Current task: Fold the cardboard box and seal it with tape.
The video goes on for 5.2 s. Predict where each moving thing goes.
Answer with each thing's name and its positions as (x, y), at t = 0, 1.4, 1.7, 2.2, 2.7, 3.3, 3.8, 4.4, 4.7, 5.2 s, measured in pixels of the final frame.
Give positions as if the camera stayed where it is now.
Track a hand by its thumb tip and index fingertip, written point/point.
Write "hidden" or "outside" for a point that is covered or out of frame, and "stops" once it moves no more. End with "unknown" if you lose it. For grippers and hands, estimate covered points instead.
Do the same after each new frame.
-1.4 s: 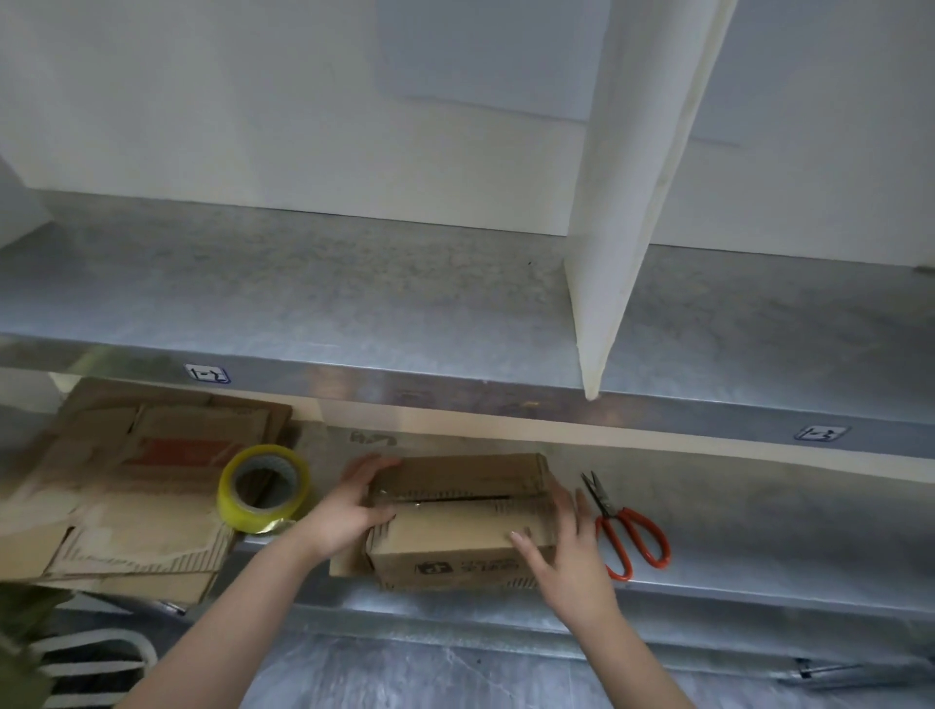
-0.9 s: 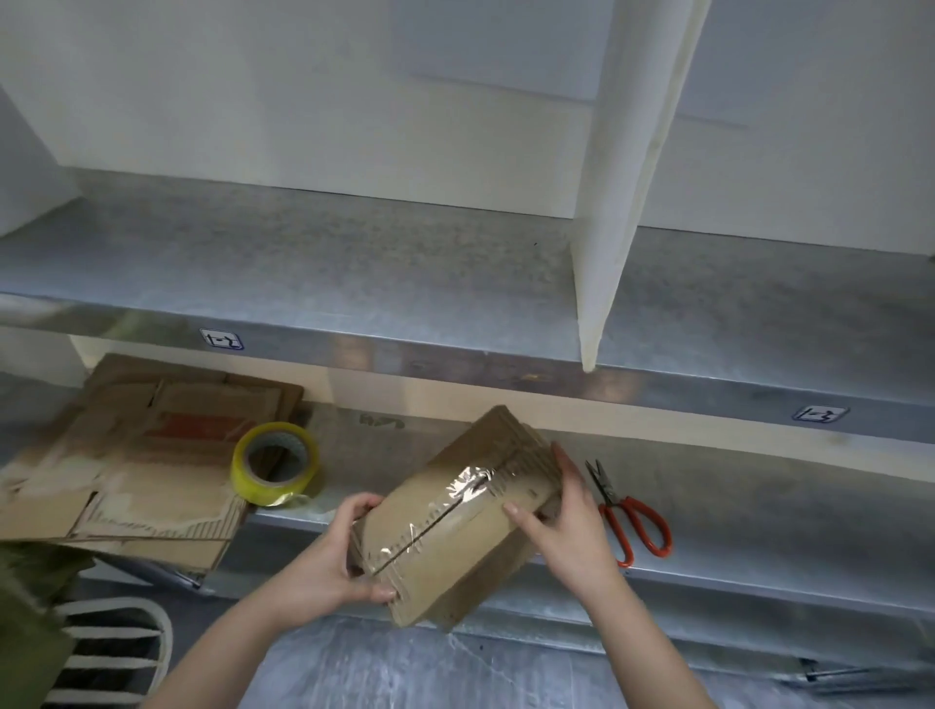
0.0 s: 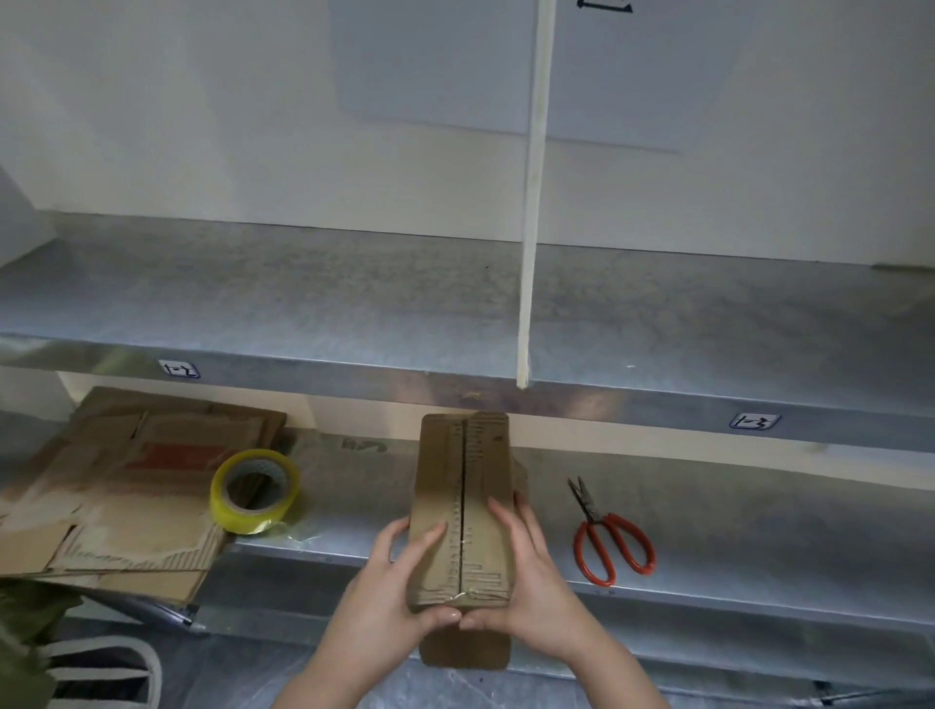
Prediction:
small brown cardboard box: (463, 519) (487, 517) (481, 552) (465, 514) (470, 509) (453, 494) (454, 502) stops
yellow tape roll: (256, 491) (256, 491) (256, 491) (256, 491) (256, 491) (256, 491) (256, 491) (254, 493) (247, 503) (267, 563)
left hand: (464, 617)/(450, 520) (476, 599)/(456, 479) (444, 639)/(437, 510) (438, 559)/(427, 480) (448, 567)/(438, 479) (396, 597)/(396, 488) (241, 535)/(258, 476) (228, 523)/(266, 494) (226, 526)/(259, 501) (258, 569)/(276, 537)
right hand: (451, 627)/(487, 493) (477, 599)/(527, 493) (455, 643)/(513, 526) (446, 563)/(489, 492) (454, 567)/(494, 494) (390, 527)/(395, 474) (280, 536)/(306, 495) (277, 533)/(284, 538) (273, 551)/(284, 547) (323, 584)/(321, 583)

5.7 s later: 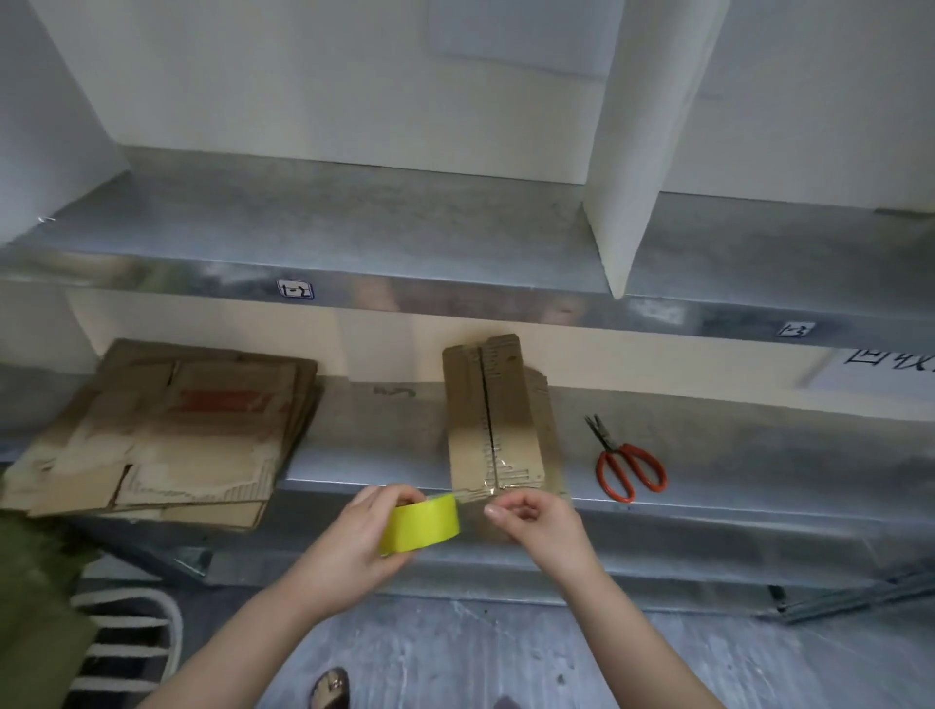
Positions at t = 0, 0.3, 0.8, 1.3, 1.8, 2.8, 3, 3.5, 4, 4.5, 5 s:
yellow tape roll: (416, 523) (440, 522) (426, 510) (415, 522) (402, 505) (435, 486) (436, 492) (432, 502) (416, 510) (373, 480) (412, 476)
left hand: (417, 551)/(425, 506) (456, 549)/(455, 493) (447, 540)/(446, 482) (438, 548)/(436, 492) (425, 529)/(426, 472) (457, 496)/(485, 454) (458, 498)/(486, 458) (456, 501)/(488, 460) (457, 508)/(450, 462) (419, 496)/(421, 460) (443, 494)/(430, 453)
right hand: (483, 513)/(490, 511) (516, 505)/(519, 507) (545, 498)/(548, 503) (533, 498)/(540, 506) (545, 481)/(554, 493) (554, 477)/(555, 481) (551, 474)/(559, 477) (547, 503)/(547, 462) (534, 463)/(543, 433) (530, 464)/(540, 434) (556, 459)/(557, 433)

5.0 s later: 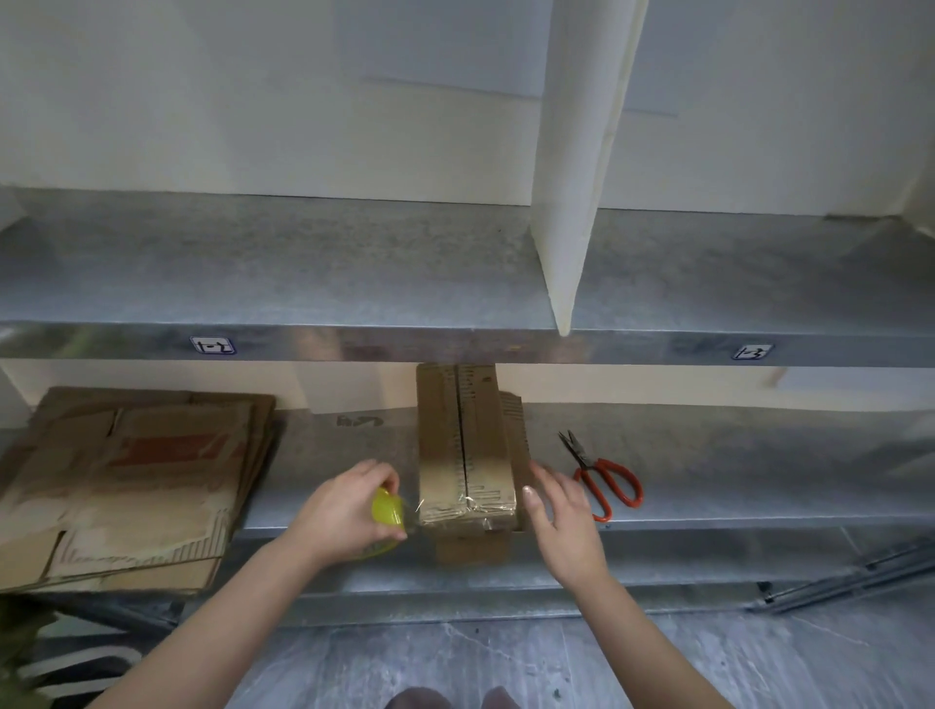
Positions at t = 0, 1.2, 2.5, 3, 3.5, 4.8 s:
yellow tape roll: (375, 519) (354, 546) (319, 543) (324, 539) (325, 532) (321, 522)
red-handled scissors: (599, 474) (584, 525) (363, 617) (361, 616) (364, 612) (356, 637)
left hand: (408, 537)/(393, 492) (392, 557)/(383, 508) (355, 554)/(349, 509) (357, 555)/(352, 508) (351, 554)/(350, 506) (348, 543)/(349, 494)
right hand: (527, 489)/(527, 459) (575, 555)/(599, 520) (354, 610)/(354, 620) (351, 604)/(355, 620) (357, 602)/(362, 621) (341, 615)/(359, 637)

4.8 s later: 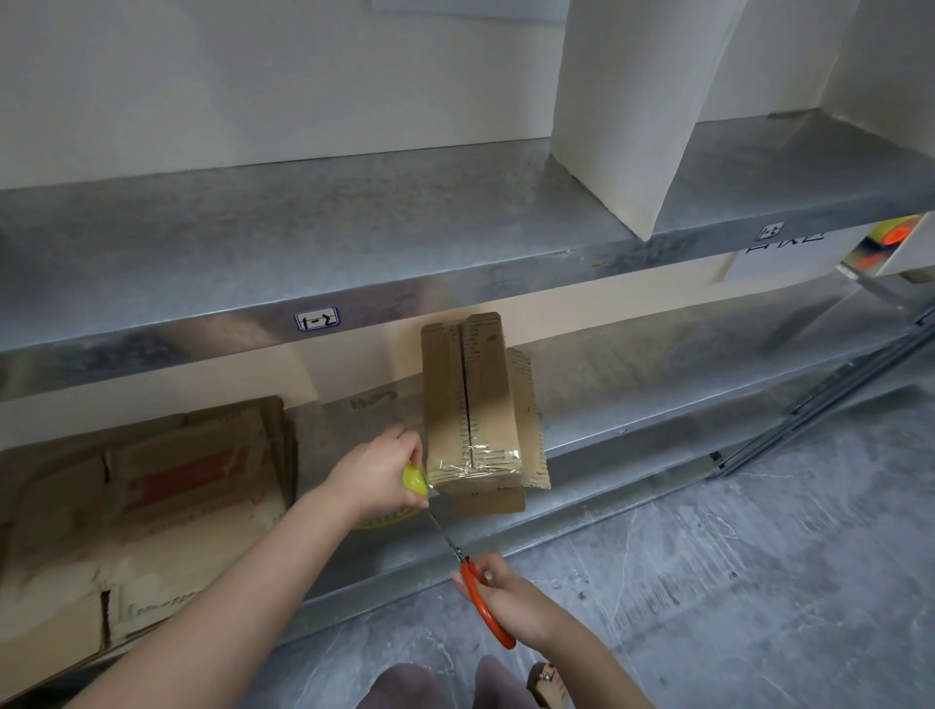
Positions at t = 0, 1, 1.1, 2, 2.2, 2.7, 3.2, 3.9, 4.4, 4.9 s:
small brown cardboard box: (475, 409) (475, 409) (475, 409) (475, 409) (472, 410) (487, 413) (492, 401) stops
yellow tape roll: (397, 493) (374, 492) (374, 490) (382, 491) (392, 491) (396, 497) (416, 488) (444, 482) (411, 484) (437, 483)
red-handled scissors: (473, 577) (439, 559) (439, 556) (606, 502) (632, 449) (580, 410) (590, 411) stops
left hand: (430, 503)/(415, 460) (408, 502)/(395, 461) (409, 501)/(395, 460) (413, 500)/(395, 464) (427, 496)/(402, 465) (432, 503)/(399, 475) (451, 495)/(422, 464) (474, 490)/(446, 458) (453, 484)/(441, 455) (467, 493)/(447, 448)
right hand: (451, 565)/(467, 580) (421, 548)/(434, 566) (421, 550)/(434, 567) (592, 525)/(606, 496) (618, 463)/(628, 441) (582, 423)/(581, 395) (524, 479)/(509, 448) (524, 442)/(522, 415) stops

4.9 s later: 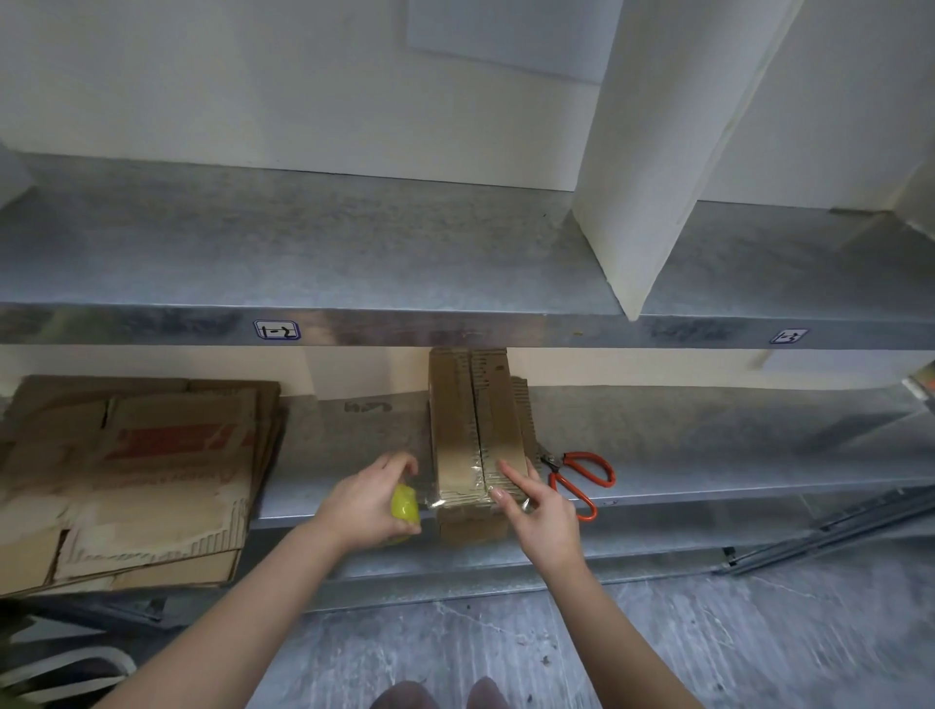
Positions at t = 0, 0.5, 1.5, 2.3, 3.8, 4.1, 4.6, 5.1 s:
small brown cardboard box: (478, 439) (476, 439) (467, 436) (467, 436) (467, 436) (467, 436) (467, 436) (454, 431)
yellow tape roll: (394, 509) (394, 505) (390, 516) (383, 523) (374, 532) (374, 531) (372, 524) (358, 526)
red-handled scissors: (571, 475) (571, 475) (569, 472) (534, 578) (433, 584) (429, 583) (431, 580) (426, 565)
left hand: (421, 528)/(414, 476) (417, 525)/(407, 494) (417, 535)/(403, 491) (417, 533)/(406, 490) (409, 543)/(397, 498) (407, 544)/(395, 498) (401, 537)/(387, 492) (384, 547)/(373, 500)
right hand: (489, 489)/(495, 460) (487, 492)/(494, 462) (575, 487)/(582, 460) (511, 597)/(537, 564) (430, 581)/(425, 591) (413, 571)/(415, 587) (416, 564)/(435, 582) (405, 573)/(441, 551)

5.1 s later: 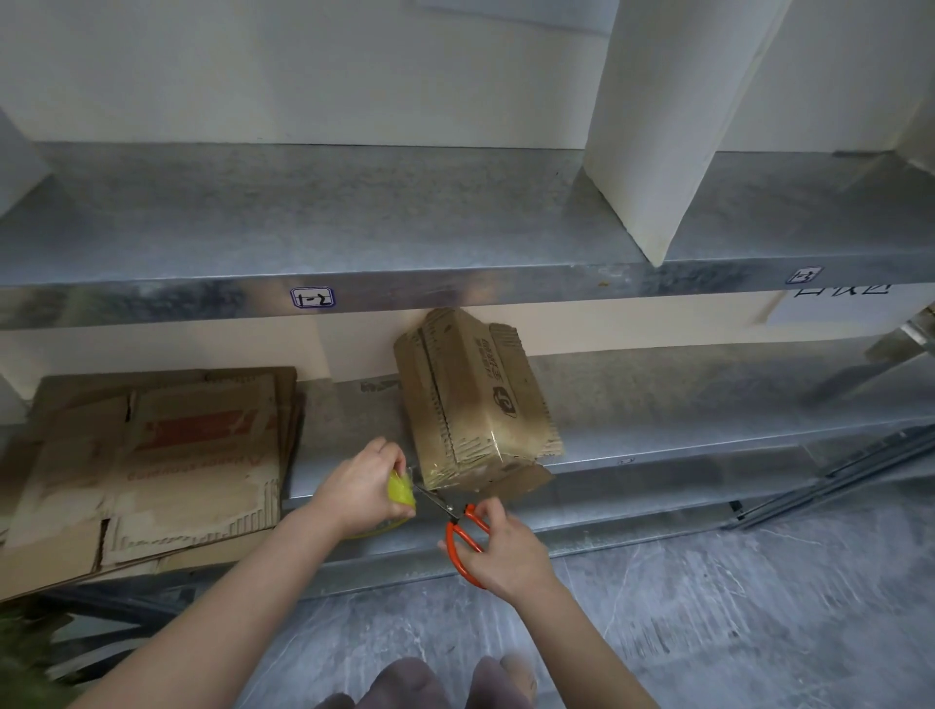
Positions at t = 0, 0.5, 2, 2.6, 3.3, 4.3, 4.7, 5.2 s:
small brown cardboard box: (470, 402) (505, 402) (505, 402) (505, 402) (530, 400) (513, 410) stops
yellow tape roll: (390, 496) (426, 482) (487, 458) (496, 463) (465, 480) (336, 494) (318, 465) (327, 452)
red-handled scissors: (460, 526) (502, 525) (663, 477) (612, 419) stops
left hand: (417, 513)/(401, 470) (445, 505)/(429, 464) (506, 480)/(503, 437) (514, 485)/(505, 447) (484, 504)/(466, 463) (342, 521)/(349, 459) (338, 500)/(328, 449) (343, 479)/(338, 437)
right hand: (440, 535)/(472, 514) (479, 541)/(506, 519) (648, 494)/(667, 463) (617, 431)/(624, 403) (536, 472)/(531, 432) (357, 486)/(365, 490) (347, 468)/(356, 474) (362, 441)/(369, 447)

